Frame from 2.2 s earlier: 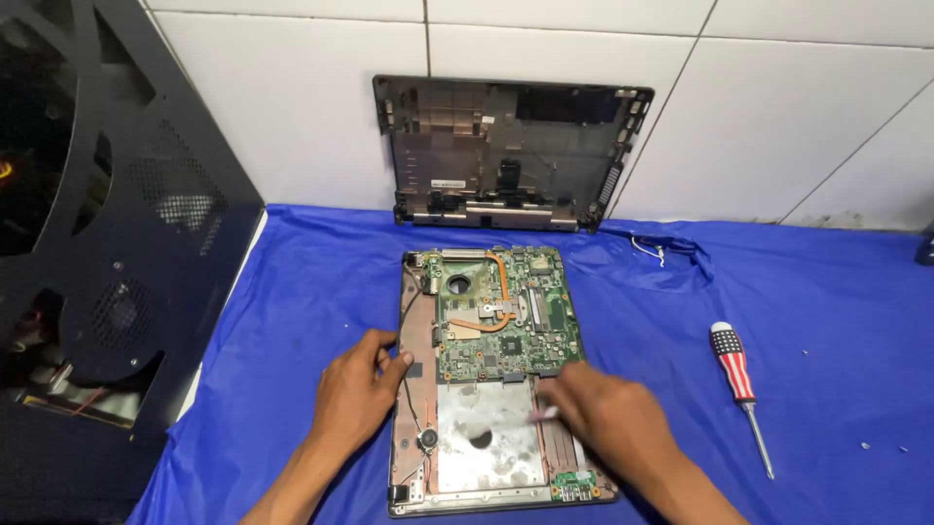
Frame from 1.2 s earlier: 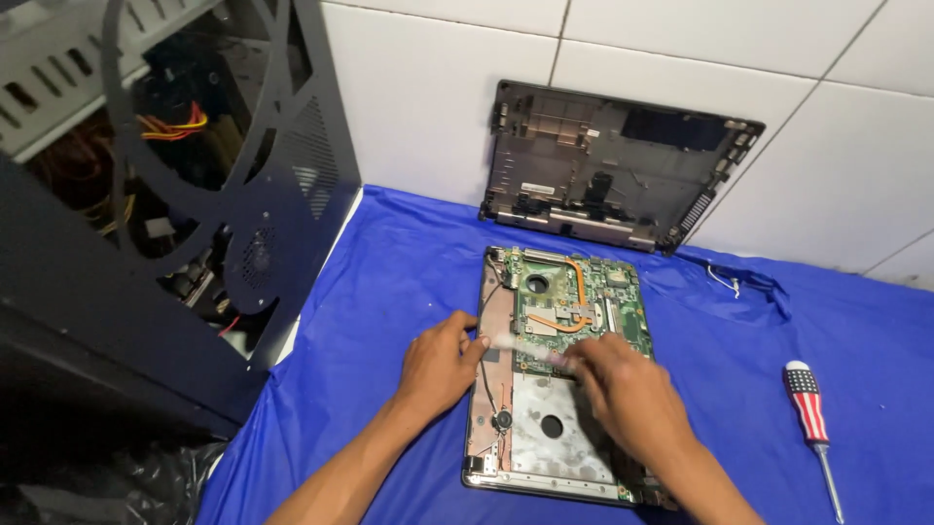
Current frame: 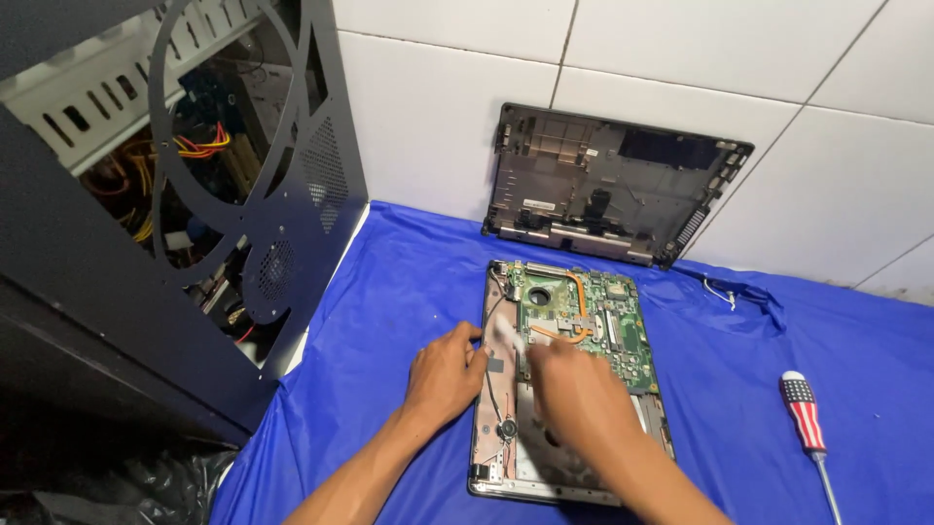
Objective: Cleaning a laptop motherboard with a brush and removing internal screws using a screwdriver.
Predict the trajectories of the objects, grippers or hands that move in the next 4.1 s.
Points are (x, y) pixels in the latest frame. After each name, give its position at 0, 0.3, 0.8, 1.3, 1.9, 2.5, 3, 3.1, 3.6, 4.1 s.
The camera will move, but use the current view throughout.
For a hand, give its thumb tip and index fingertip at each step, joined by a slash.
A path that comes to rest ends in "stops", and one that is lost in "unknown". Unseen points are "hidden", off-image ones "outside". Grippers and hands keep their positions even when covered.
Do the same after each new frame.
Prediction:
white and pink toothbrush: (517, 344) (502, 312) (518, 291) (562, 327) (676, 359) (709, 381) (715, 371) (679, 375) (465, 411) (474, 422)
stars-and-stripes screwdriver: (808, 432) (808, 432) (808, 432) (808, 432) (808, 432) (808, 432) (808, 432) (808, 432) (803, 419) (798, 409)
left hand: (481, 349)/(480, 336) (482, 352)/(479, 338) (485, 351)/(479, 338) (484, 351)/(480, 338) (488, 349)/(480, 338) (507, 396)/(497, 395) (502, 362)/(492, 369) (521, 356)/(515, 363) (496, 351)/(474, 380) (496, 360)/(483, 354)
right hand: (561, 378)/(546, 380) (518, 350)/(510, 340) (536, 323)/(529, 317) (590, 371)/(578, 360) (660, 363)/(663, 362) (706, 404)/(707, 423) (709, 388)/(718, 419) (669, 399)/(681, 423) (726, 372)/(740, 355) (777, 388)/(794, 362)

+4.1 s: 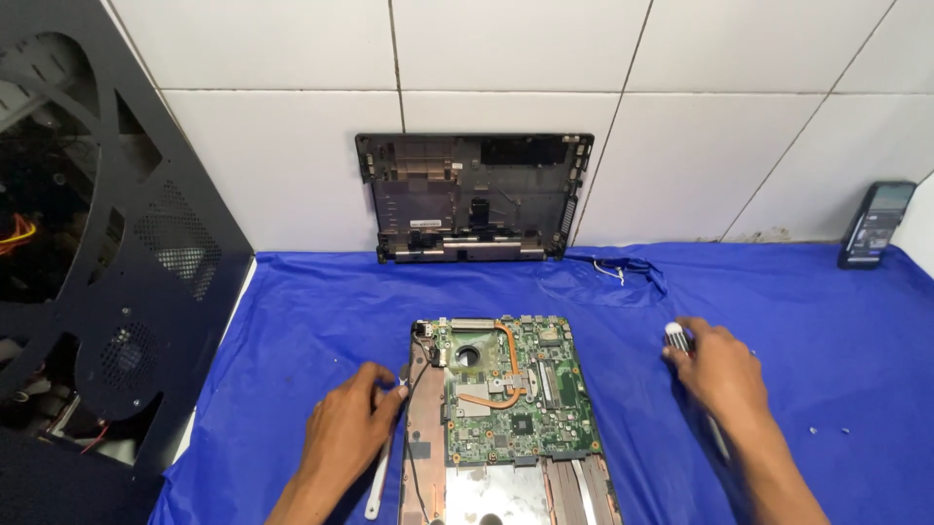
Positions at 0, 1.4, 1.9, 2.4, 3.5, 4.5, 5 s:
white and pink toothbrush: (382, 461) (391, 424) stops
stars-and-stripes screwdriver: (689, 365) (535, 300) stops
left hand: (400, 390)/(389, 386) (510, 426)/(520, 380) stops
right hand: (668, 350)/(678, 322) (540, 290)/(543, 257) (540, 298)/(534, 267) (546, 294)/(542, 261) (534, 294)/(521, 261) (527, 286)/(521, 257) (529, 288)/(527, 260)

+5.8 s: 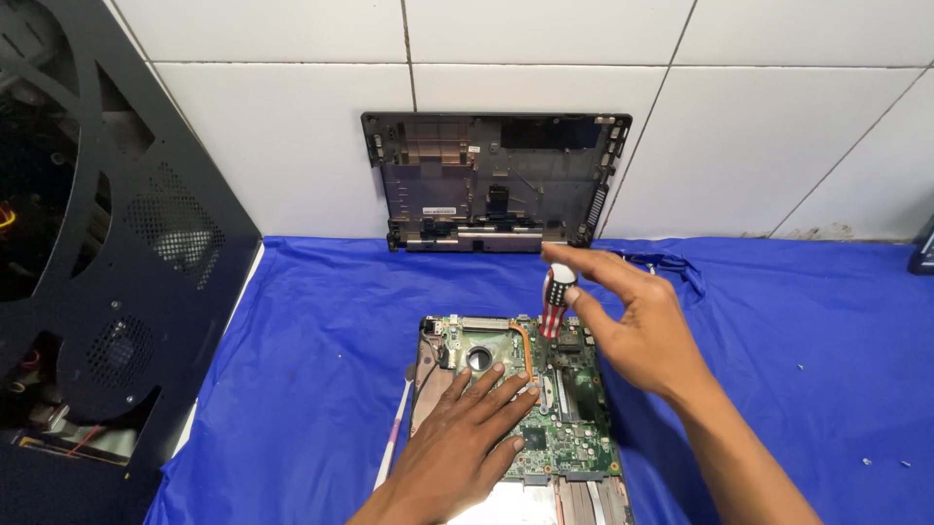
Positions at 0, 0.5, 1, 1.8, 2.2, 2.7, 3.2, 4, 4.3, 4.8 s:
right hand: (568, 292)/(546, 250) (552, 293)/(549, 259) (549, 301)/(544, 267) (566, 297)/(545, 258) (542, 306)/(542, 264) (552, 303)/(539, 254) (543, 307)/(536, 269) (553, 300)/(537, 262) (546, 301)/(535, 265) (571, 310)/(558, 253)

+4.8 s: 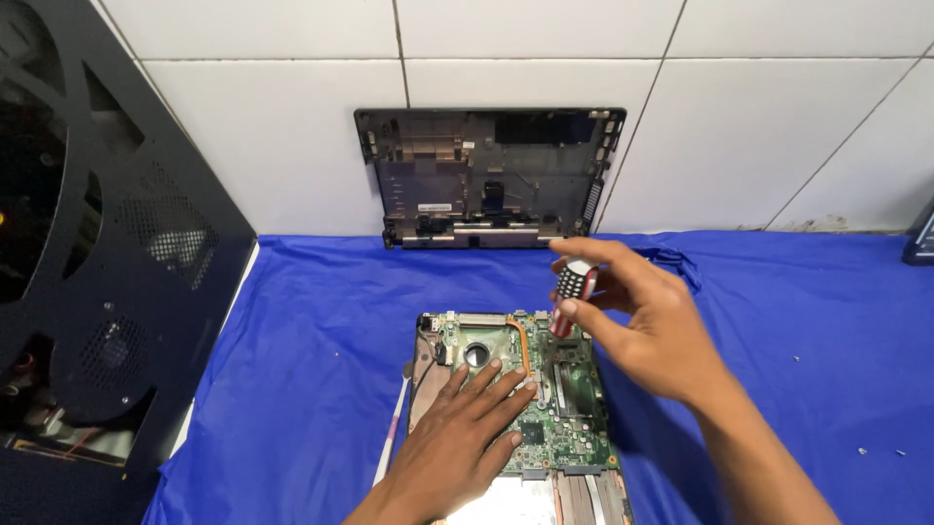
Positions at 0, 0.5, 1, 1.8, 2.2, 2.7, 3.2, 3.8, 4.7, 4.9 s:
stars-and-stripes screwdriver: (563, 316) (558, 339) (549, 349) stops
right hand: (565, 305)/(552, 248) (561, 324)/(539, 287) (547, 334)/(524, 299) (567, 325)/(536, 298) (560, 323)/(526, 295) (539, 341)/(527, 305) (564, 321)/(527, 292) (566, 322)/(531, 293) (551, 325)/(530, 296) (544, 337)/(532, 306)

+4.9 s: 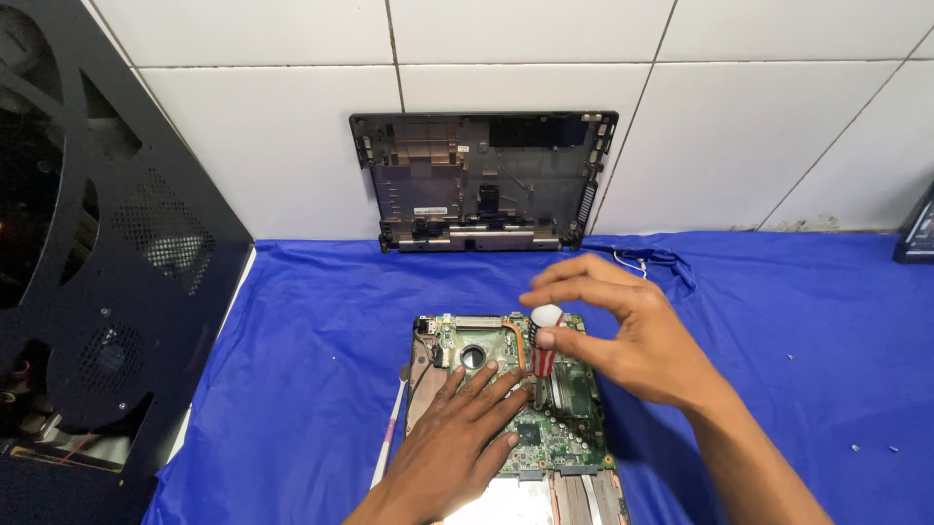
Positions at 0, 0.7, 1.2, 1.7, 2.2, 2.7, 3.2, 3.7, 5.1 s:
stars-and-stripes screwdriver: (543, 354) (546, 351) (544, 350) (542, 350) (523, 327) (519, 332) (518, 334) (518, 334) (514, 340)
left hand: (514, 435)/(530, 387) (514, 432)/(519, 375) (491, 420)/(490, 399) (494, 420)/(501, 392) stops
right hand: (536, 336)/(524, 306) (543, 330)/(519, 300) (562, 333)/(523, 287) (562, 340)/(515, 286) (529, 317)/(519, 264) (524, 321)/(512, 268) (523, 322)/(511, 268) (523, 323)/(509, 270) (524, 318)/(506, 275)

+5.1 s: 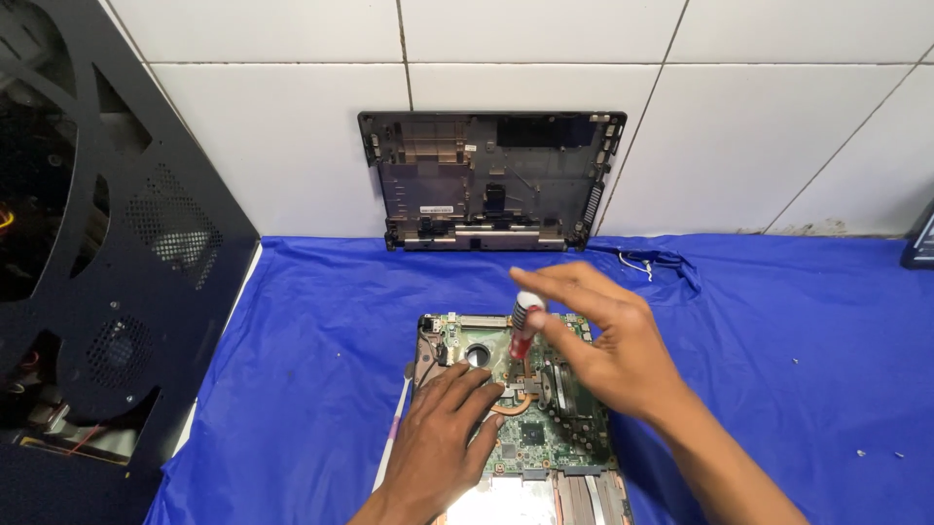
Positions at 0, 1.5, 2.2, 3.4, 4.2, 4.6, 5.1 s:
stars-and-stripes screwdriver: (521, 340) (524, 339) (519, 339) (497, 341) (440, 365) (593, 296) (640, 314)
right hand: (531, 318)/(514, 274) (548, 307)/(516, 272) (529, 316)/(504, 273) (516, 329)/(499, 295) (510, 341)/(494, 334) (687, 224)/(687, 189) (666, 223)/(635, 228)

